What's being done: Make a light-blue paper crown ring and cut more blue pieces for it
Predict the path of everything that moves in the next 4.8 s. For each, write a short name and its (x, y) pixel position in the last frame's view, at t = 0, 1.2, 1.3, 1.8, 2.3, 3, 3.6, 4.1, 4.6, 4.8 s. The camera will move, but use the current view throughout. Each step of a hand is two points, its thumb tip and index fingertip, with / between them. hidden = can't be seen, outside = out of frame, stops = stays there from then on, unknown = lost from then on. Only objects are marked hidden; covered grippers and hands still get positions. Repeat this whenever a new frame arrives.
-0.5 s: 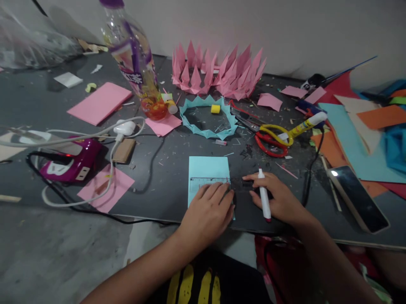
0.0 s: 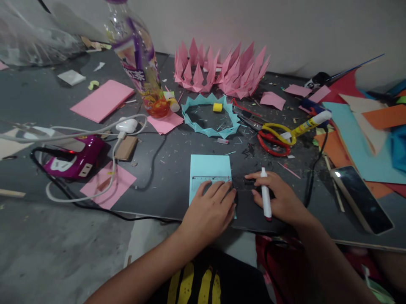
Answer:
light-blue paper sheet: (212, 182) (211, 184) (211, 185) (211, 184) (211, 184) (211, 184) (211, 183) (211, 185) (195, 181) (200, 186)
clear plastic ruler: (228, 185) (227, 184) (227, 184) (228, 184) (227, 184) (227, 185) (227, 184) (228, 184) (230, 167) (245, 163)
white marker with red end: (266, 195) (264, 192) (263, 192) (264, 192) (264, 192) (264, 191) (263, 192) (264, 192) (258, 177) (285, 185)
left hand: (234, 205)/(235, 193) (232, 207)/(235, 192) (232, 207)/(235, 191) (234, 210)/(235, 191) (233, 210)/(235, 191) (232, 209)/(235, 191) (226, 206)/(231, 188) (213, 230)/(223, 220) (231, 215)/(226, 195) (204, 193)/(211, 182)
right hand: (254, 190)/(254, 189) (249, 190)/(248, 183) (249, 190)/(248, 183) (249, 189)/(247, 182) (249, 190)/(248, 183) (249, 190)/(249, 183) (249, 189)/(249, 183) (248, 190)/(249, 183) (247, 181)/(250, 172) (265, 183)/(273, 176)

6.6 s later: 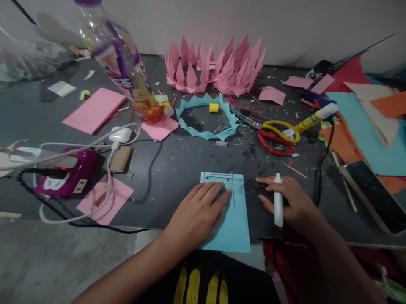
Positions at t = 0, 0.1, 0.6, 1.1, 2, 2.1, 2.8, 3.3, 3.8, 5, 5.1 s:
light-blue paper sheet: (225, 210) (225, 209) (224, 209) (224, 209) (232, 198) (233, 198) (231, 195) stops
clear plastic ruler: (240, 185) (239, 184) (238, 182) (238, 183) (241, 195) (240, 196) (236, 192) stops
white marker with red end: (278, 202) (278, 200) (274, 198) (273, 197) (282, 211) (279, 213) (270, 206) (269, 205) (269, 205) (283, 202) (287, 195)
left hand: (222, 206)/(229, 193) (222, 205)/(229, 192) (222, 206)/(227, 189) (221, 204)/(226, 189) (222, 219)/(223, 204) (220, 217)/(225, 205) (223, 216)/(228, 195) (222, 215)/(227, 194) (223, 216)/(227, 193) (241, 237)/(227, 193) (239, 243)/(227, 194)
right hand: (263, 195)/(264, 194) (262, 194)/(263, 193) (259, 192)/(260, 192) (260, 191)/(261, 191) (266, 207)/(269, 203) (265, 208)/(266, 204) (257, 200)/(255, 203) (255, 199)/(253, 202) (255, 198)/(253, 202) (260, 190)/(252, 183) (257, 185)/(245, 178)

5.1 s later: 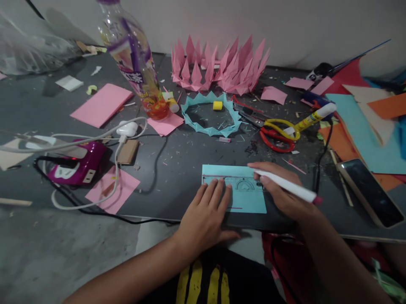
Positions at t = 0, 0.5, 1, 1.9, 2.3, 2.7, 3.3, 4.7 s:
white marker with red end: (287, 186) (243, 161) (239, 163) (225, 168) (241, 167) (258, 166) (296, 185) (260, 165)
left hand: (241, 233)/(230, 187) (226, 222)/(229, 187) (227, 223)/(229, 186) (225, 219)/(230, 187) (227, 223)/(229, 187) (227, 222)/(229, 187) (228, 225)/(229, 187) (226, 220)/(230, 187)
right hand: (259, 177)/(248, 172) (223, 165)/(217, 168) (221, 167)/(215, 171) (210, 173)/(208, 176) (225, 174)/(226, 178) (239, 172)/(239, 178) (270, 181)/(260, 176) (241, 167)/(248, 178)

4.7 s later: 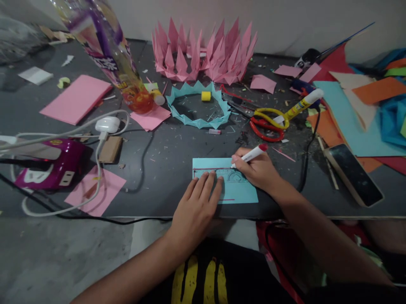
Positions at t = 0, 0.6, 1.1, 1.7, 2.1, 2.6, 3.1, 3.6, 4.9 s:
light-blue paper sheet: (225, 180) (224, 180) (226, 181) (224, 181) (225, 183) (214, 181) (211, 176) (210, 173) (205, 173)
clear plastic ruler: (231, 177) (230, 177) (231, 177) (231, 177) (232, 170) (246, 143) (230, 172) (224, 167) (228, 174)
white marker with red end: (250, 155) (242, 159) (252, 156) (262, 167) (265, 173) (275, 168) (264, 192) (258, 185) (260, 187)
left hand: (219, 213)/(221, 180) (221, 212)/(221, 179) (219, 215)/(221, 180) (231, 222)/(221, 184) (198, 210)/(202, 199) (205, 224)/(207, 207) (224, 211)/(224, 197) (211, 193)/(214, 178) (213, 195)/(220, 181)
right hand: (231, 158)/(238, 169) (226, 162)/(230, 170) (229, 160)/(231, 169) (244, 169)/(238, 162) (251, 180)/(252, 169) (272, 164)/(264, 161) (264, 182)/(253, 186) (253, 177)/(247, 184) (249, 180)/(252, 183)

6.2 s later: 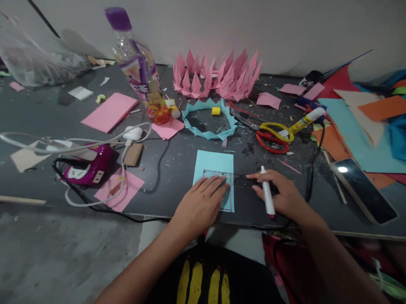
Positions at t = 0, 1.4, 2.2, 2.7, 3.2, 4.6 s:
light-blue paper sheet: (214, 180) (213, 181) (213, 180) (213, 180) (213, 179) (191, 169)
clear plastic ruler: (235, 181) (234, 186) (236, 182) (235, 186) (234, 181) (244, 191)
white marker with red end: (268, 193) (223, 158) (237, 156) (221, 159) (242, 158) (239, 156)
left hand: (220, 199)/(229, 187) (221, 201)/(231, 187) (222, 201)/(230, 188) (222, 201)/(230, 188) (221, 202)/(230, 189) (172, 166)/(162, 154)
right hand: (257, 185)/(255, 184) (208, 167)/(205, 172) (224, 166)/(225, 173) (208, 167)/(206, 173) (230, 168)/(229, 175) (246, 153)/(233, 144)

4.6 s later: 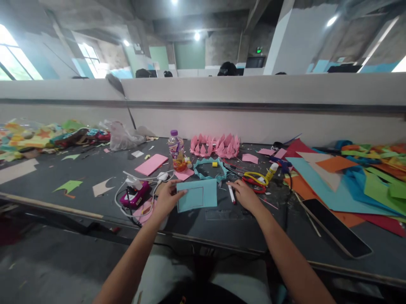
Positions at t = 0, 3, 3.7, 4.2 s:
light-blue paper sheet: (197, 195) (218, 171) (213, 167) (199, 156)
scissors with red and yellow handles: (251, 179) (252, 179) (255, 170) (242, 182)
left hand: (187, 191)/(182, 185) (206, 174)/(206, 168) (203, 172)/(202, 164) (194, 165)/(191, 159)
right hand: (235, 190)/(226, 184) (250, 183)/(246, 179) (249, 174)/(255, 167) (234, 179)/(229, 184)

